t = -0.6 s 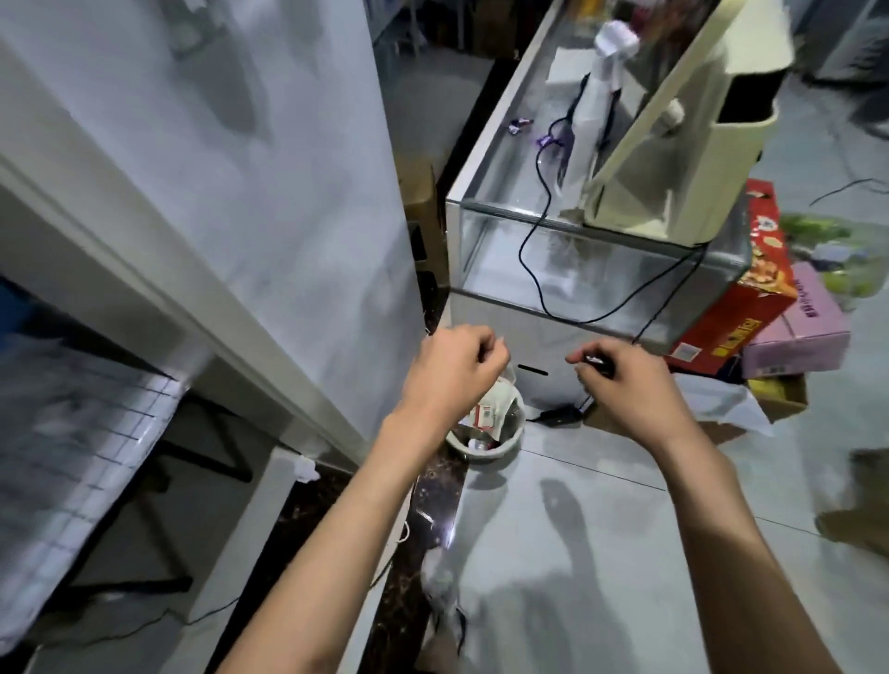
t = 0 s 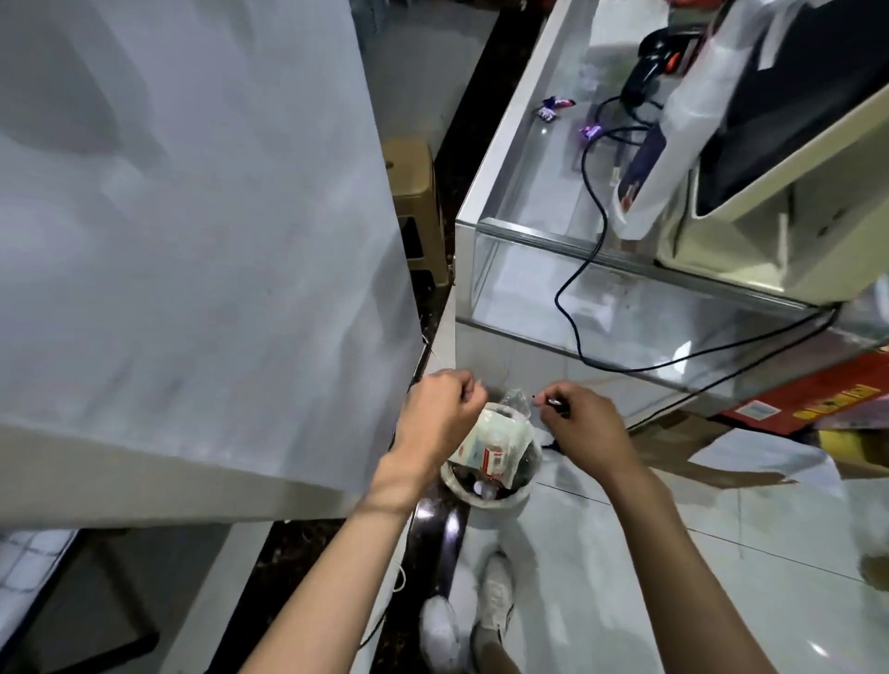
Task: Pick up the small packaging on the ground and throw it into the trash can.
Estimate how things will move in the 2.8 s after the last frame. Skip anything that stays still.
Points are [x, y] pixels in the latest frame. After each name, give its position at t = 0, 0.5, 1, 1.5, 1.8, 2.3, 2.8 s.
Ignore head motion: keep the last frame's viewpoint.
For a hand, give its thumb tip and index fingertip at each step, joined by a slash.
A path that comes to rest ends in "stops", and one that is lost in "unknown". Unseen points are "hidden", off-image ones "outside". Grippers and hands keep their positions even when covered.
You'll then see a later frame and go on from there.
small dark wrapper: [557, 404] [528, 458] [506, 473] [466, 479] stops
left hand: [476, 381]/[459, 404] [470, 431]/[467, 444] [478, 466]/[480, 453] [444, 462]/[452, 459] [441, 426]/[446, 424] [438, 411]/[439, 406] [440, 410]/[440, 410]
right hand: [546, 408]/[535, 405] [518, 458]/[512, 455] [495, 474]/[494, 470] [492, 472]/[485, 472] [477, 457]/[473, 450] [466, 438]/[458, 431] [466, 440]/[460, 431]

